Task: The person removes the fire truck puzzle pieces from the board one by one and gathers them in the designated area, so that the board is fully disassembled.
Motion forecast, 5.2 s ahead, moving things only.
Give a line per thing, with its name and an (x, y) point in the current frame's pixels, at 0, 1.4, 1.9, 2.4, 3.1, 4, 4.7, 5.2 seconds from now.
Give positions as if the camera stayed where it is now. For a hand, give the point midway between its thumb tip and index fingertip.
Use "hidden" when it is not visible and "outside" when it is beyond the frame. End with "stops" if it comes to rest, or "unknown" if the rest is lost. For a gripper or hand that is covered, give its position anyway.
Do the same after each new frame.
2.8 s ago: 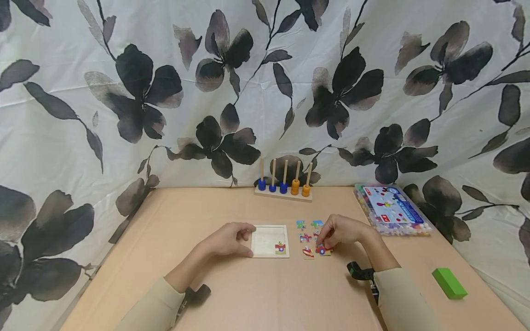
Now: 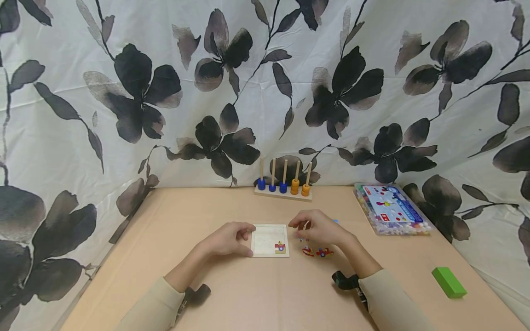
right hand: (291, 232) (276, 249) (276, 250) (276, 251) (276, 250) (277, 247) (280, 243) (283, 242)

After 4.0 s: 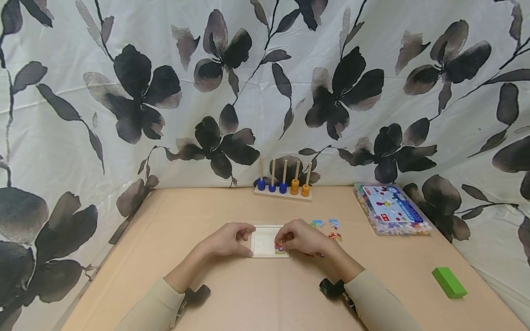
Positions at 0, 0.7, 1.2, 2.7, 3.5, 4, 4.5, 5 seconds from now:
red and green corner puzzle piece with a wheel: (280, 246) (283, 246) (286, 245) (316, 239) (331, 242) (336, 246) (340, 250) (340, 251)
right hand: (277, 248) (280, 244) (283, 242) (315, 236) (331, 240) (336, 243) (339, 247) (338, 248)

